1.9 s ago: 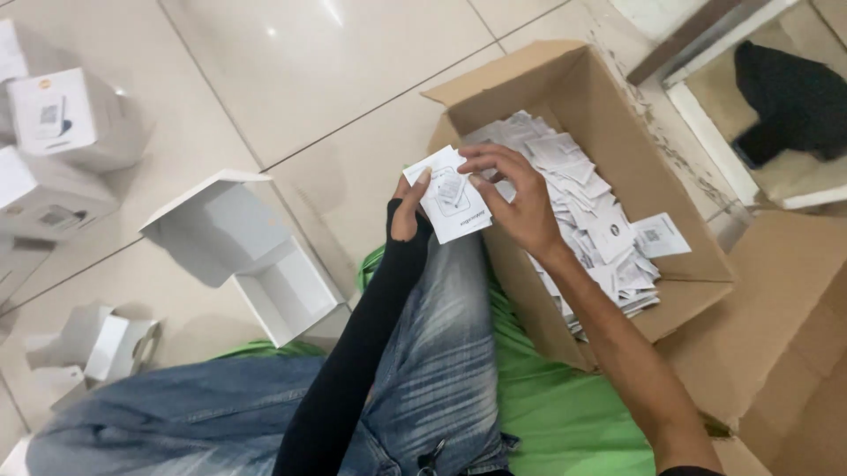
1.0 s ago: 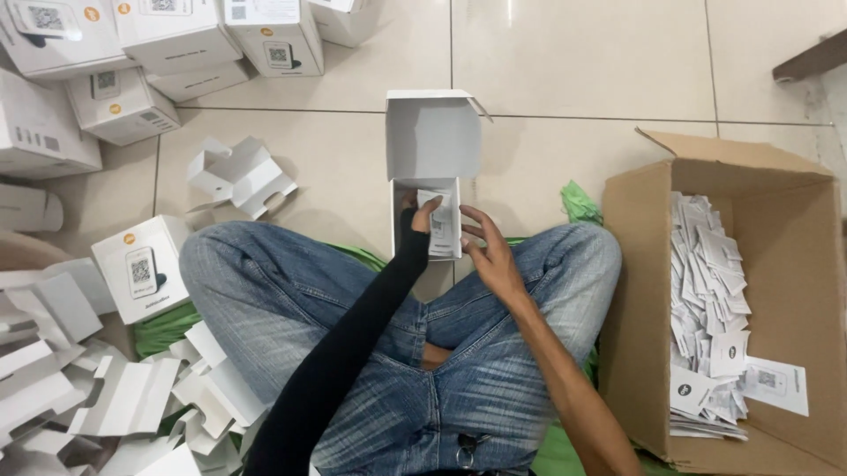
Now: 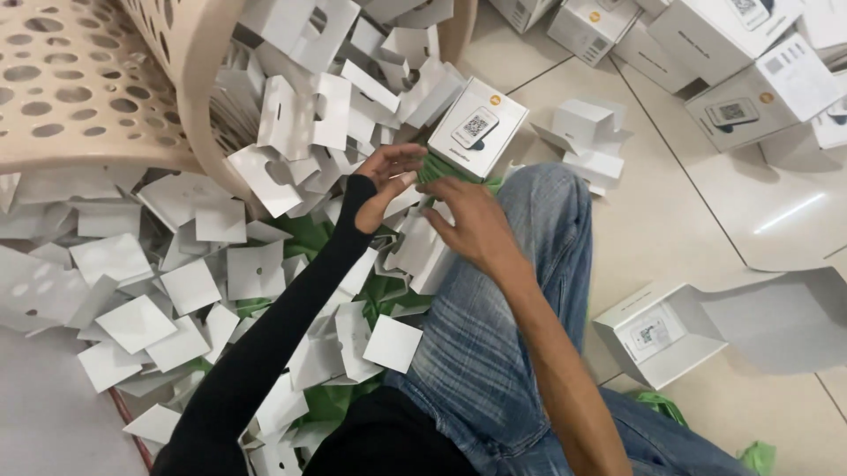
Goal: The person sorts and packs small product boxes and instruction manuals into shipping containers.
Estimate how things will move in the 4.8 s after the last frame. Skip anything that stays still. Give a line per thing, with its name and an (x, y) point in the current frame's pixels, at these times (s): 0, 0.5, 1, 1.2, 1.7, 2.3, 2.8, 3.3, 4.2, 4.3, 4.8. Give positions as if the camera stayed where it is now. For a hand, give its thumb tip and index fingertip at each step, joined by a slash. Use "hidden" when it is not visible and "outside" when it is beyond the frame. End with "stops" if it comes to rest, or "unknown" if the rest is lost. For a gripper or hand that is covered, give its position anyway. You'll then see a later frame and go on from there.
folded white cardboard divider: (426, 249) (427, 238) (586, 270) (663, 339) (654, 319) (654, 310) (667, 313) (667, 313) (667, 313) (667, 313) hidden
white cardboard tray insert: hidden hidden hidden hidden hidden hidden hidden (280, 309) (571, 273) (620, 306) (733, 354)
left hand: (408, 179)/(412, 150) (415, 201)/(423, 168) (595, 263)/(597, 234) (677, 334)/(679, 274) (692, 309)/(703, 299) (690, 311)/(707, 298) (378, 232)/(377, 214) (268, 283)/(266, 274) (532, 259)/(538, 219) (580, 290)/(597, 239) (674, 332)/(727, 294)
right hand: (423, 213)/(421, 186) (426, 243)/(423, 186) (634, 298)/(687, 261) (715, 373)/(751, 352) (727, 351)/(747, 338) (709, 324)/(714, 312) (424, 259)/(415, 240) (304, 301)/(284, 273) (571, 332)/(640, 282) (616, 362)/(694, 318) (723, 397)/(792, 365)

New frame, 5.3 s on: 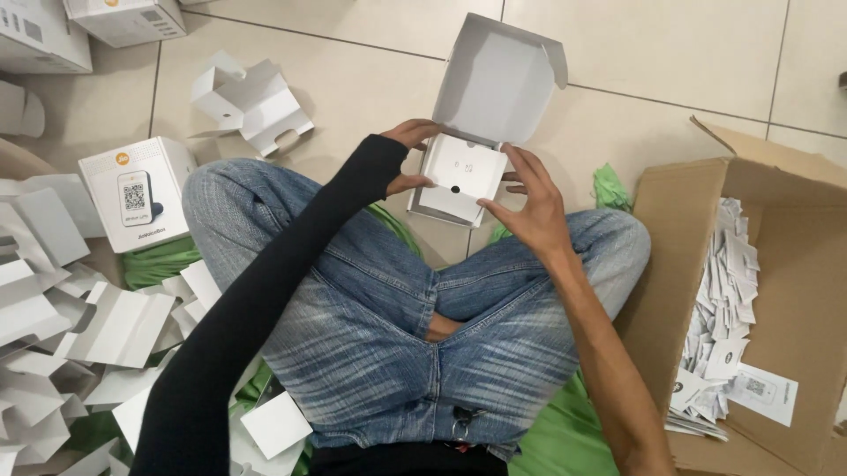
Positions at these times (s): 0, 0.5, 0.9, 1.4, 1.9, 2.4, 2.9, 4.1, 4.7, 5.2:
white product box with hinged lid: (454, 185) (454, 185) (454, 185) (454, 185) (454, 185) (479, 156) (486, 170) (487, 175) (472, 159) (472, 175)
left hand: (433, 190)/(440, 129) (438, 187)/(441, 130) (444, 190)/(444, 129) (446, 188)/(443, 130) (450, 171)/(427, 106) (473, 130)/(456, 63) (460, 176)/(454, 109) (459, 183)/(454, 116) (456, 151)/(444, 99) (444, 208)/(428, 177)
right hand: (481, 205)/(504, 144) (485, 201)/(507, 140) (491, 196)/(505, 134) (497, 197)/(512, 132) (495, 177)/(522, 139) (518, 135)/(548, 103) (506, 187)/(527, 132) (505, 193)/(527, 135) (504, 154)/(526, 119) (493, 210)/(502, 183)

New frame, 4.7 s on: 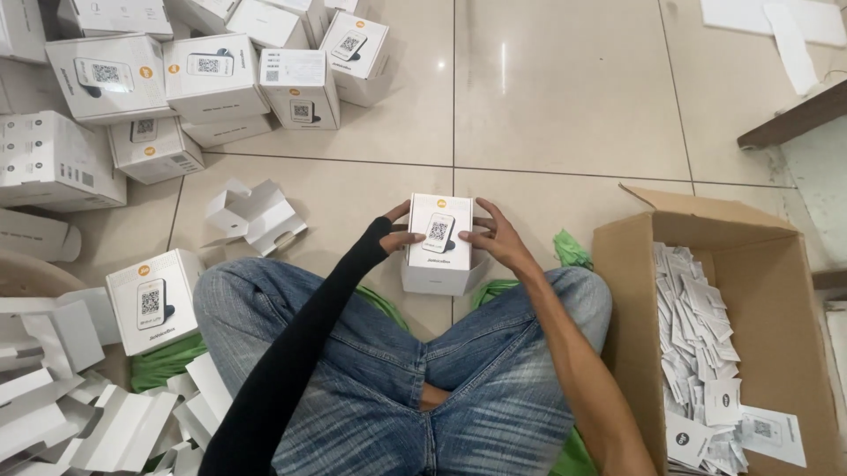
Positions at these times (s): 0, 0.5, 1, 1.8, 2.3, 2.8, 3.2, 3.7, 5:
white product box with hinged lid: (439, 242) (442, 255) (442, 259) (446, 247) (452, 229) outside stops
white product box with hinged lid: (214, 77) (214, 77) (214, 77) (214, 77) (214, 77) (214, 77) (214, 77) (214, 77) (271, 117)
left hand: (423, 236)/(408, 198) (421, 286)/(404, 262) (419, 286)/(407, 270) (428, 281)/(408, 263) (433, 249)/(431, 202) (449, 290)/(451, 294) (468, 248)/(471, 187) (370, 251)/(358, 192) (251, 161)/(241, 165)
right hand: (461, 233)/(476, 204) (462, 281)/(467, 257) (466, 286)/(473, 257) (464, 282)/(481, 245) (477, 239)/(484, 210) (462, 298)/(464, 287) (458, 261)/(464, 214) (391, 246)/(395, 205) (332, 116)/(335, 115)

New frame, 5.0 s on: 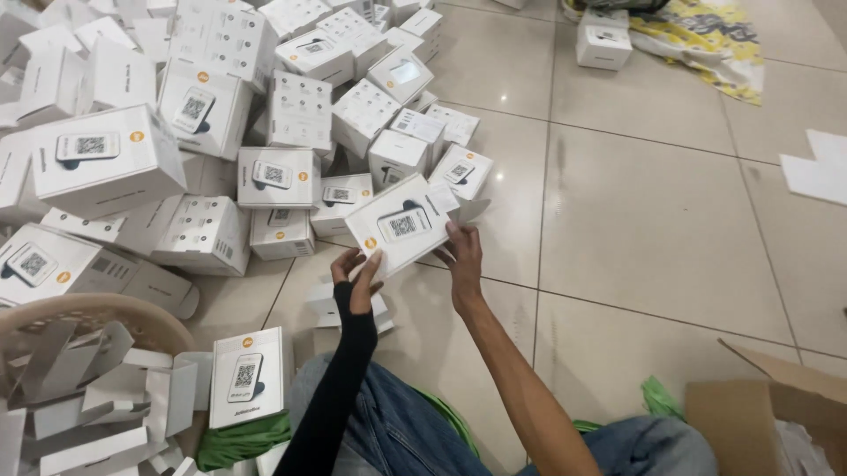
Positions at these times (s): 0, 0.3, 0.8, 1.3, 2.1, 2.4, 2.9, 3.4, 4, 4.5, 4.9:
white product box with hinged lid: (401, 225) (490, 312) (514, 347) (527, 336) (529, 351) (532, 342) (515, 369) (514, 379) stops
left hand: (373, 256)/(360, 256) (466, 341)/(452, 330) (486, 354)/(465, 340) (516, 356)/(474, 320) (480, 340)/(472, 319) (497, 355)/(480, 325) (492, 388)/(479, 341) (720, 448)/(733, 388) outside outside outside
right hand: (451, 230)/(450, 227) (549, 325)/(553, 306) (572, 370)/(559, 357) (537, 389)/(536, 373) (559, 390)/(549, 378) (558, 332)/(546, 310) (533, 378)/(538, 340) outside outside outside outside

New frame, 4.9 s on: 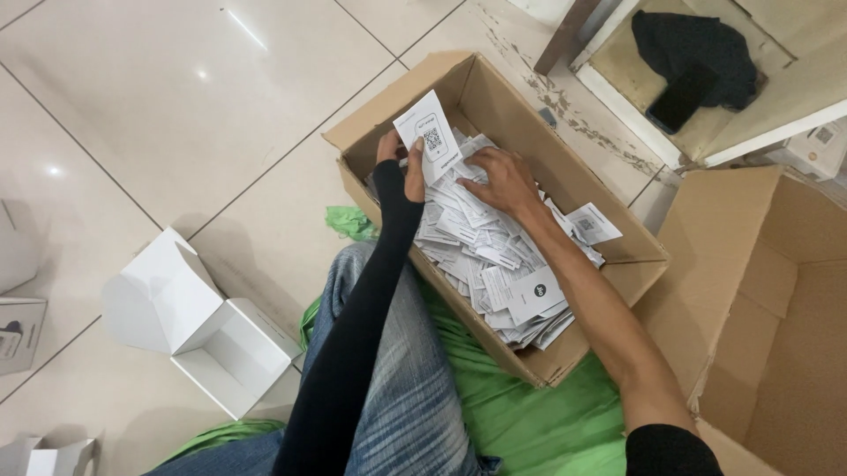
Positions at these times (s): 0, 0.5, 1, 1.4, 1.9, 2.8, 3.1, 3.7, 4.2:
bunch of white instruction manuals: (429, 138) (423, 137) (428, 151) (400, 216) (256, 321) (182, 444) outside stops
folded white cardboard divider: hidden hidden hidden hidden hidden outside outside outside (81, 455)
left hand: (417, 141)/(410, 131) (410, 140)/(413, 132) (422, 144)/(421, 141) (392, 217)/(388, 193) (260, 312)/(249, 294) outside outside outside outside
right hand: (463, 182)/(469, 165) (500, 141)/(501, 145) (482, 155)/(479, 138) (466, 174)/(464, 158) (264, 317)/(250, 280) outside outside outside outside

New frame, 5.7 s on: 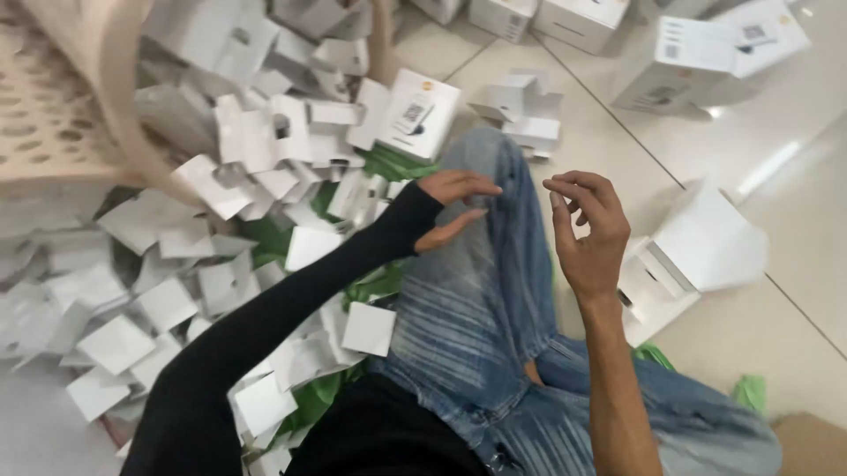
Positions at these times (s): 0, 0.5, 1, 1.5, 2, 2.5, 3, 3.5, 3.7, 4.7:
white product box with hinged lid: (651, 284) (651, 284) (651, 284) (651, 284) (651, 284) (651, 284) (651, 284) (651, 284) (651, 284) (683, 287)
white cardboard tray insert: hidden hidden (228, 286) (385, 244) (642, 260) (695, 276) (689, 280) (695, 283) (694, 282) (687, 290)
left hand: (477, 214)/(496, 192) (232, 253)/(232, 240) (212, 263)/(211, 253) (385, 293)/(398, 215) (619, 251)/(649, 185) (655, 269)/(689, 224) (653, 279)/(690, 235) (657, 281)/(692, 234) (653, 281)/(693, 236) (705, 256)/(728, 218)
right hand: (554, 197)/(549, 183) (261, 279)/(242, 265) (253, 305)/(239, 295) (430, 215)/(419, 205) (676, 318)/(747, 265) (713, 321)/(757, 280) (700, 323)/(742, 283) (704, 323)/(754, 287) (701, 322)/(750, 284) (759, 300)/(791, 289)

